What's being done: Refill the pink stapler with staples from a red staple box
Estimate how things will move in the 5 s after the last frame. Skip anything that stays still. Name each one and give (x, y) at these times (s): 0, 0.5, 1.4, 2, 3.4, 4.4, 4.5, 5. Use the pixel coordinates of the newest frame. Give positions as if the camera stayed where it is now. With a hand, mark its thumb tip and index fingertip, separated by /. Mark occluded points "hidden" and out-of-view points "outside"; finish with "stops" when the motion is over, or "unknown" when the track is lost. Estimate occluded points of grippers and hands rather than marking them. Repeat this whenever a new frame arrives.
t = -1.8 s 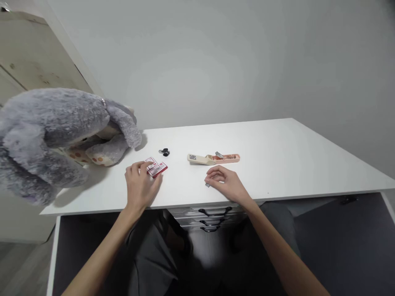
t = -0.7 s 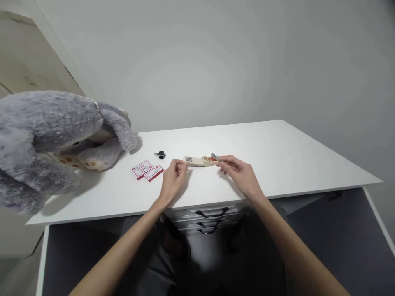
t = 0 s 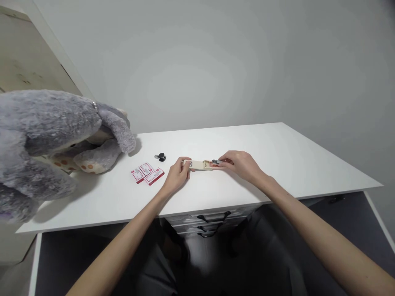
red and white staple box: (154, 176) (154, 176) (154, 176) (154, 176) (154, 176) (190, 181) (196, 181) (206, 180)
left hand: (191, 161)/(192, 161) (191, 162)/(192, 161) (191, 162)/(193, 162) (193, 162)/(195, 163) (197, 167)/(196, 160) (190, 196)/(192, 179) (195, 195)/(198, 179) (167, 181)/(163, 169)
right hand: (221, 163)/(218, 165) (220, 164)/(218, 165) (225, 169)/(223, 162) (218, 162)/(220, 157) (209, 169)/(208, 163) (215, 173)/(216, 161) (217, 173)/(215, 162) (220, 173)/(216, 163)

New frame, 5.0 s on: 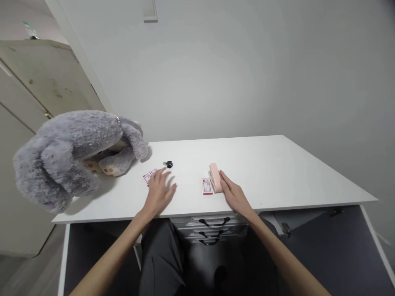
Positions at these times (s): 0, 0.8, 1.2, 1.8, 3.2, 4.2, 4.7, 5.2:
red and white staple box: (154, 173) (194, 179) (208, 180) hidden (208, 190) (208, 190) (208, 190) (211, 193)
red and white staple box: (147, 178) (186, 181) (200, 178) (207, 177) (207, 182) stops
black binder clip: (169, 164) (169, 164) (169, 164) (169, 164) (204, 172) stops
left hand: (175, 185)/(172, 174) (196, 189)/(192, 169) (210, 193)/(204, 163) (213, 180)/(202, 160) (196, 178)/(209, 168) (200, 175)/(205, 172) (165, 171)/(166, 170) (163, 172)/(164, 172)
right hand: (221, 180)/(218, 171) (224, 178)/(221, 172) (224, 178)/(220, 174) (223, 178)/(220, 175) (223, 177)/(219, 176) (222, 177)/(220, 177) (183, 202)/(175, 192) (181, 180)/(188, 170)

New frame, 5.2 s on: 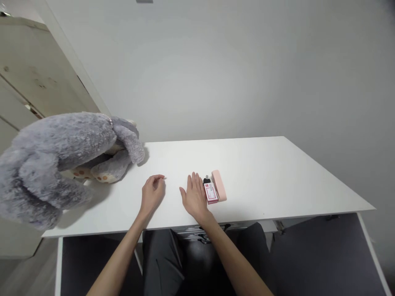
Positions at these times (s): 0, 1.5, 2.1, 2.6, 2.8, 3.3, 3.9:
pink stapler: (219, 186) (262, 173) (265, 171) stops
red and white staple box: (212, 201) (253, 184) (256, 181) stops
red and white staple box: (212, 199) (254, 181) (257, 179) stops
red and white staple box: (210, 191) (256, 178) stops
black binder clip: (207, 180) (249, 168) stops
right hand: (181, 187)/(188, 175) (227, 168)/(231, 161) (222, 186)/(223, 175) (223, 190)/(222, 179) (223, 190)/(223, 179) (223, 191)/(222, 180) outside

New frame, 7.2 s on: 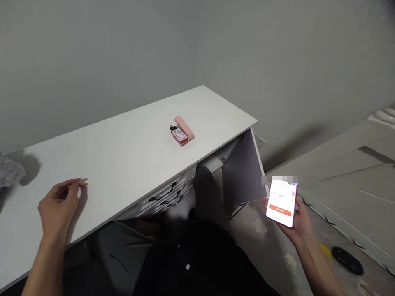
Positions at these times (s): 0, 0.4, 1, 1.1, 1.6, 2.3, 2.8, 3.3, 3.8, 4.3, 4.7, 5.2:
pink stapler: (185, 127) (185, 127) (185, 127) (185, 127) (180, 130) (137, 149) (138, 152) (137, 154) (136, 155) (136, 155) (136, 159) (132, 168)
red and white staple box: (180, 141) (180, 141) (180, 141) (180, 141) (176, 144) (138, 168) (104, 180) (75, 180) stops
red and white staple box: (180, 138) (180, 138) (180, 138) (180, 138) (177, 141) (137, 166) (104, 178) (69, 186) (77, 186) (64, 191) stops
red and white staple box: (180, 135) (180, 135) (180, 135) (180, 135) (177, 138) (135, 163) (102, 176) (58, 195) (58, 199) (57, 203) stops
black binder clip: (173, 128) (173, 128) (173, 128) (173, 128) (169, 132) (124, 153) (108, 160) (108, 160) (108, 160) (92, 165) (79, 168) (82, 170)
smartphone: (282, 201) (280, 206) (275, 244) (275, 244) hidden hidden hidden hidden hidden hidden hidden hidden
right hand: (291, 196)/(276, 192) (289, 201)/(277, 199) (301, 188)/(298, 189) (285, 173)/(281, 171) (180, 130)/(184, 125) (139, 149)/(139, 143) (138, 153)/(138, 147) (137, 155)/(136, 149) (137, 156)/(136, 150) (137, 156)/(135, 150) (136, 163)/(134, 156) (130, 172)/(131, 167)

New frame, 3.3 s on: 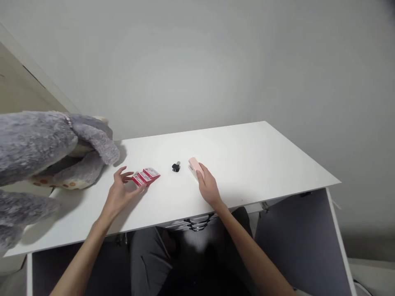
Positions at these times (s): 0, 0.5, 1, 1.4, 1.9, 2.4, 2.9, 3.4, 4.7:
pink stapler: (197, 169) (197, 169) (196, 169) (195, 172) (190, 179) (191, 177) (194, 180) (194, 181) (189, 182)
black binder clip: (176, 167) (176, 167) (163, 165) (154, 164) stops
left hand: (145, 185)/(127, 168) (149, 187)/(147, 172) (179, 175)/(181, 162) (172, 174)/(168, 162) (187, 182)/(186, 180) (191, 182)/(189, 181) (193, 184)/(191, 180) (190, 186)/(193, 186) (164, 180)/(162, 187)
right hand: (199, 170)/(196, 163) (198, 171)/(196, 164) (198, 172)/(195, 164) (194, 177)/(193, 169) (188, 183)/(189, 178) (190, 179)/(190, 175) (195, 177)/(193, 173) (194, 180)/(192, 175) (193, 183)/(191, 173)

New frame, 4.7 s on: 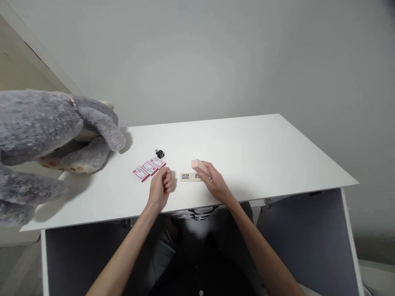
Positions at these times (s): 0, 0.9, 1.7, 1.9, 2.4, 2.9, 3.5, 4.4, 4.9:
pink stapler: (196, 173) (195, 166) (197, 166) (193, 164) (161, 147) stops
red and white staple box: (141, 173) (141, 173) (141, 173) (141, 173) (141, 173) (139, 176) (182, 179) (173, 179) (179, 175)
left hand: (170, 169)/(168, 175) (165, 173)/(169, 172) (159, 179)/(159, 176) (154, 179)/(154, 168) (155, 181)/(156, 168) (148, 181)/(135, 168) (187, 190)/(177, 169) (167, 174)/(165, 174) (177, 180)/(170, 170)
right hand: (199, 173)/(198, 164) (188, 185)/(182, 177) (198, 182)/(196, 182) (192, 178)/(191, 177) (165, 163)/(164, 163) (187, 187)/(185, 188) (187, 188)/(184, 187) (190, 186)/(186, 186) (196, 176)/(193, 176)

